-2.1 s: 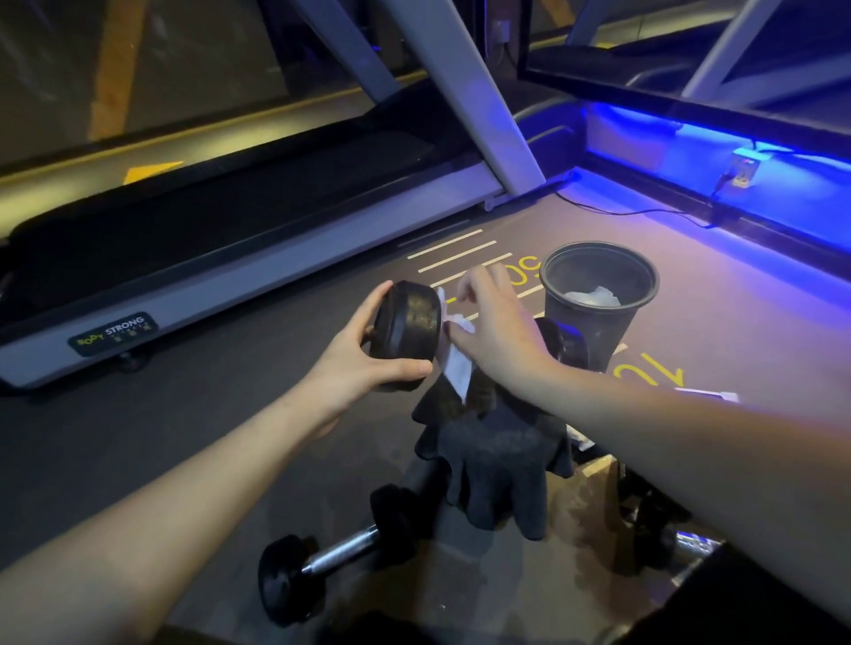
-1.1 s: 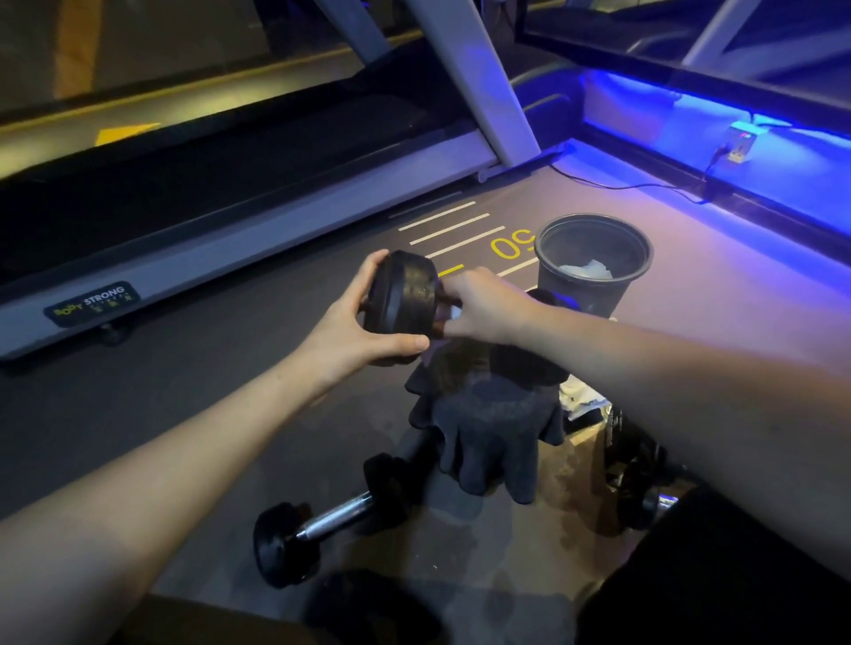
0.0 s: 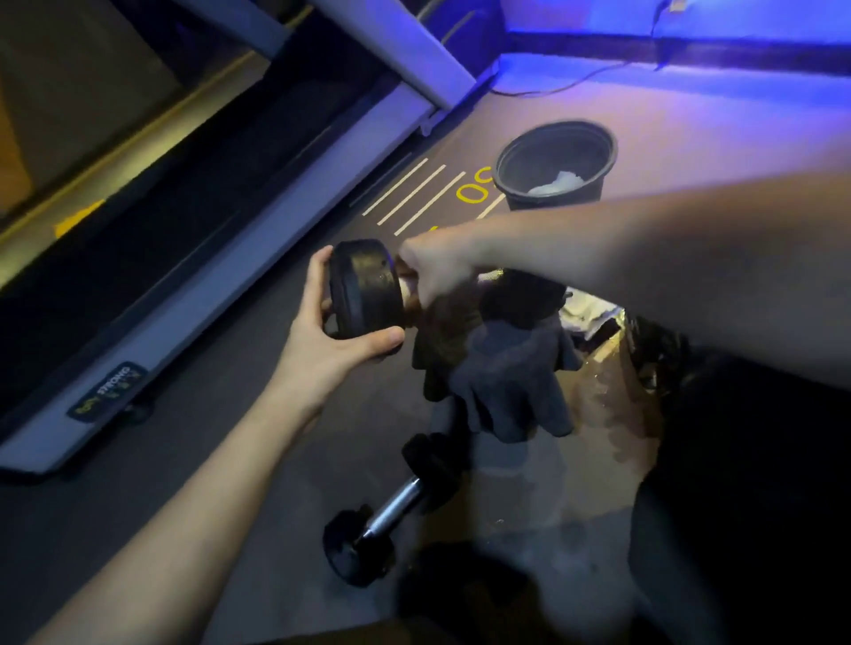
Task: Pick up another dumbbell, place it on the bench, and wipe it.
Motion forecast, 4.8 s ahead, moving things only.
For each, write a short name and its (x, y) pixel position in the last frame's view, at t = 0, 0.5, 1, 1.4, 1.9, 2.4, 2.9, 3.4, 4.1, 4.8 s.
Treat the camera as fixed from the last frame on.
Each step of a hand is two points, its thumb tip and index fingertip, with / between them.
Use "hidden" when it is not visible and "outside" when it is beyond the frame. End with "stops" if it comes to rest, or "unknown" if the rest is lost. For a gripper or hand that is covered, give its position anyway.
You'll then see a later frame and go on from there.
white wet wipe: hidden hidden hidden hidden (455, 274) (440, 260) (455, 275) (440, 284) (453, 281) (481, 272)
left hand: (401, 342)/(340, 246) (404, 333)/(344, 249) (410, 331)/(348, 243) (410, 322)/(346, 237) (420, 326)/(350, 234) (420, 320)/(341, 229) (422, 324)/(349, 233) (414, 326)/(348, 239) (425, 328)/(355, 239) (427, 320)/(354, 232)
right hand: (416, 317)/(421, 305) (422, 292)/(405, 265) (427, 304)/(424, 298) (433, 300)/(440, 285) (455, 305)/(451, 286) (445, 309)/(423, 252) (439, 305)/(423, 278) (433, 298)/(430, 286) (448, 295)/(450, 287) (488, 299)/(487, 280)

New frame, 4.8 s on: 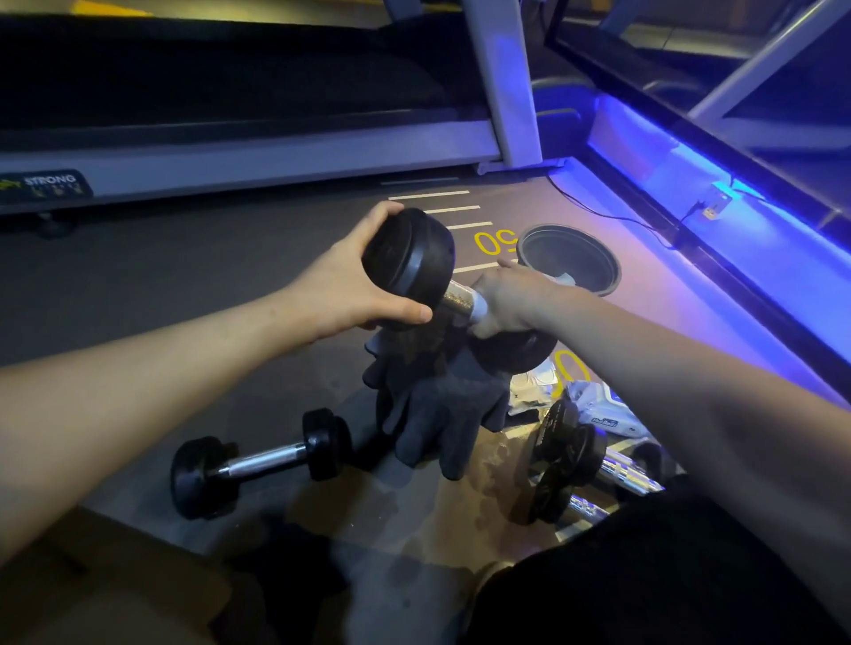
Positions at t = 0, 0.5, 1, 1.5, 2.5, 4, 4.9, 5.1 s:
black dumbbell with thick heads and chrome handle: (461, 299) (460, 301) (460, 305) (463, 309) (446, 306) (438, 316) (433, 319) (427, 318)
white wet wipe: (477, 307) (493, 318) (493, 322) (488, 315) (485, 312) (494, 302) (486, 308) (482, 307)
left hand: (431, 314)/(417, 208) (433, 320)/(419, 212) (430, 318)/(418, 219) (437, 322)/(421, 216) (414, 320)/(403, 229) (399, 345)/(377, 237) (402, 301)/(364, 238) (394, 299)/(364, 237)
right hand: (470, 331)/(477, 317) (482, 348)/(473, 282) (486, 338)/(493, 323) (483, 320)/(494, 311) (465, 335)/(476, 308) (494, 322)/(508, 306) (483, 326)/(509, 313) (480, 326)/(507, 313)

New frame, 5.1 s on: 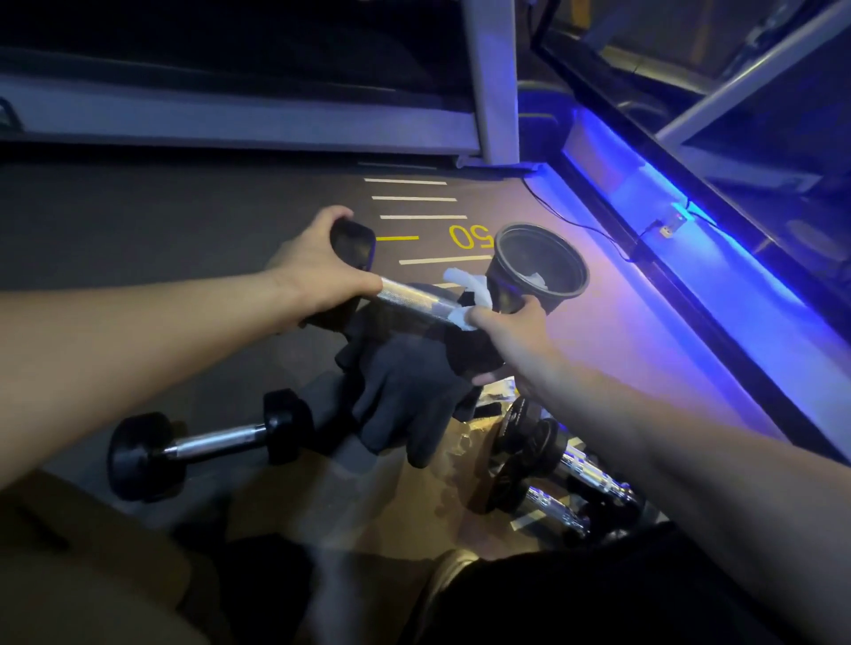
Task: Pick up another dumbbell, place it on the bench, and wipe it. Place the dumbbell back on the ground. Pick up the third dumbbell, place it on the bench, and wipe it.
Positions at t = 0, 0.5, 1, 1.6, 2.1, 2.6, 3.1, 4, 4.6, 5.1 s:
black dumbbell with thick heads and chrome handle: (414, 301) (408, 243) (248, 222) (204, 347) (220, 372) (215, 368) (228, 369) stops
white wet wipe: (468, 295) (464, 228) (305, 200) (235, 317) (247, 347) (240, 343) (241, 326) (641, 283) (633, 457) (615, 483)
left hand: (383, 277)/(354, 209) (360, 223)/(331, 144) (152, 215)/(111, 118) (137, 348)/(107, 303) (172, 384)/(138, 342) (170, 377)/(135, 338) (170, 337)/(143, 292) (571, 288)/(578, 214) (595, 462)/(579, 408) (565, 474)/(568, 422)
right hand: (466, 314)/(491, 303) (464, 250)/(505, 235) (307, 225)/(352, 201) (236, 334)/(272, 320) (248, 357)/(285, 344) (245, 355)/(267, 331) (259, 334)/(260, 326) (656, 298)/(667, 287) (647, 477)/(647, 464) (631, 503)/(635, 497)

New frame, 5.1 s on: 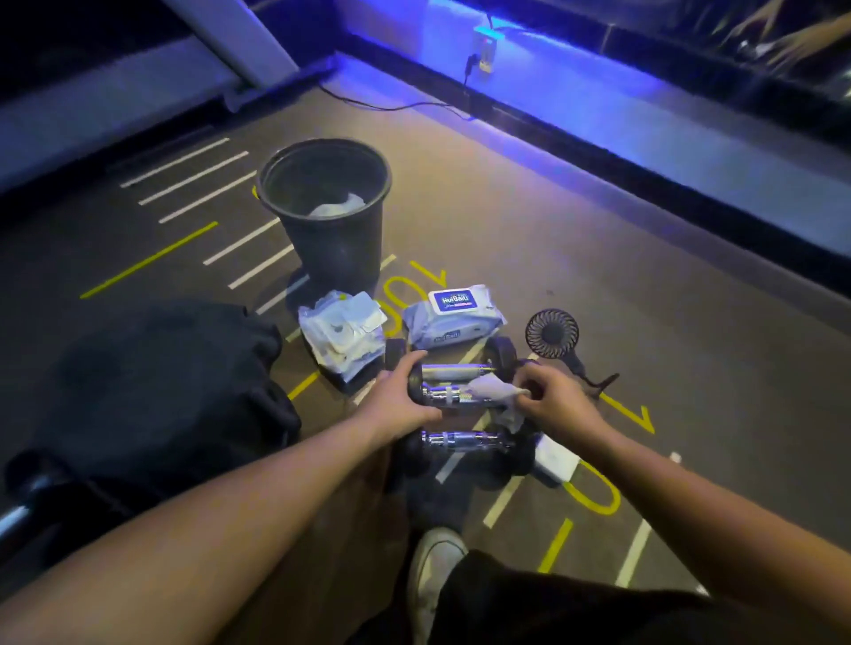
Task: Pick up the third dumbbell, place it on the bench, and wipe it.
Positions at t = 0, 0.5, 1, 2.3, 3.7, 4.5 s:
white wet wipe: (496, 392) (495, 396) (409, 303) (116, 318) outside (24, 361)
small black dumbbell with thin heads and ridged chrome handle: (465, 394) (468, 394) (370, 308) (72, 334) (89, 331) (92, 326)
left hand: (439, 416)/(425, 353) (429, 408)/(426, 358) (300, 331)/(298, 255) (10, 404)/outside (2, 422)/outside (1, 422)/outside
right hand: (521, 403)/(518, 397) (516, 402)/(521, 400) (445, 315)/(439, 303) (138, 311)/(136, 305) (11, 339)/outside (6, 391)/(12, 337)

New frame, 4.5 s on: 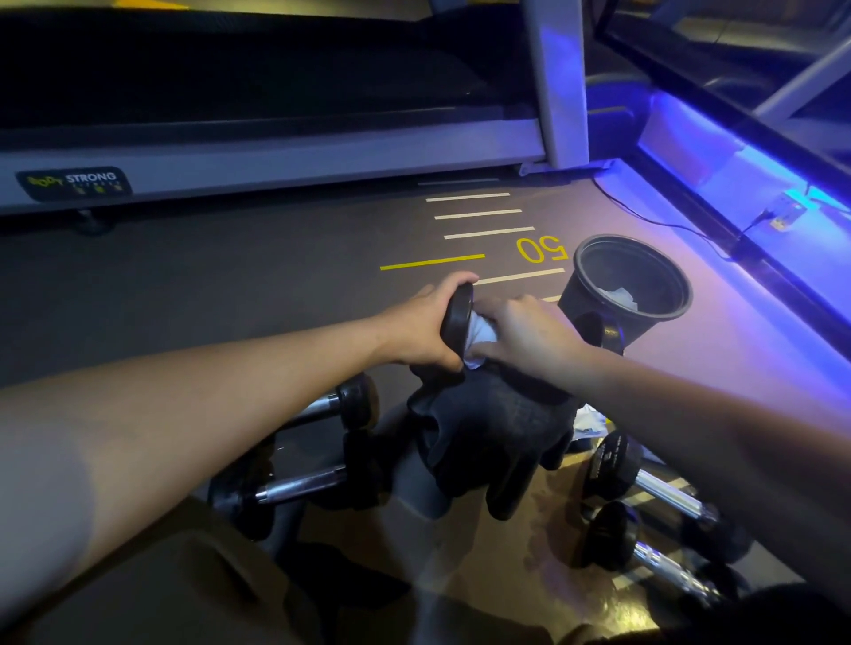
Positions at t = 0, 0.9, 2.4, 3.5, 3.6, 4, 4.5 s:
white wet wipe: (479, 336) (474, 334) (476, 337) (493, 338) (500, 339) stops
small black dumbbell with thin heads and ridged chrome handle: (535, 338) (528, 338) (529, 342) (526, 349) stops
right hand: (466, 351)/(474, 317) (470, 337)/(477, 319) (475, 343)/(483, 324) (495, 358)/(501, 342) (501, 361)/(507, 345) (495, 375)/(508, 328) (481, 369)/(484, 314)

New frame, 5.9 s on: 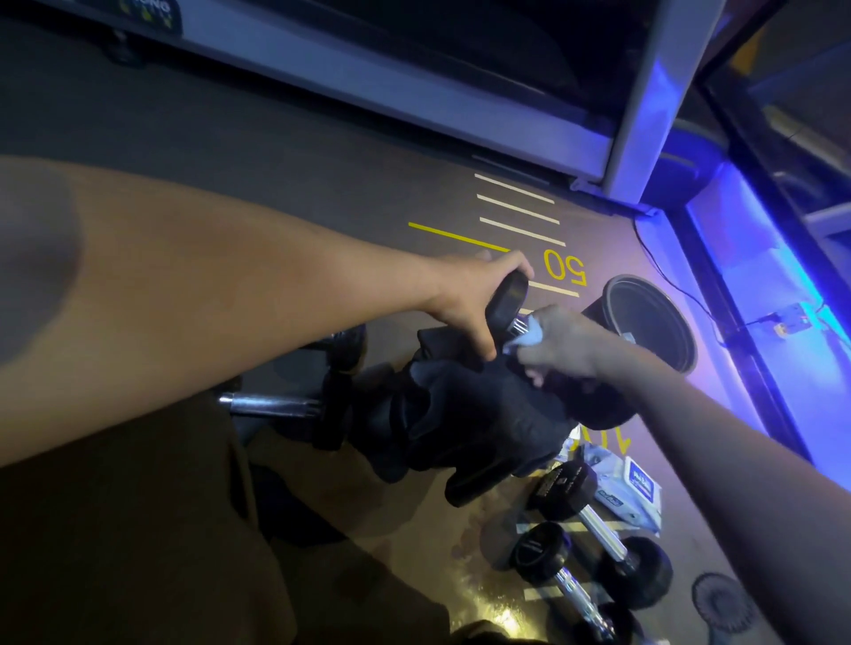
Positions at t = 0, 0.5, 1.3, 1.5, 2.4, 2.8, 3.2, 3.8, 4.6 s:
white wet wipe: (525, 335) (531, 344) (570, 365) (578, 367) (571, 371) (569, 368) (573, 371) (574, 372) (611, 362)
right hand: (517, 356)/(529, 362) (515, 355)/(537, 346) (553, 384)/(577, 362) (564, 391)/(582, 361) (566, 383)/(589, 376) (562, 377)/(594, 366) (560, 388)/(595, 376) (574, 393)/(597, 380) (612, 379)/(610, 361)

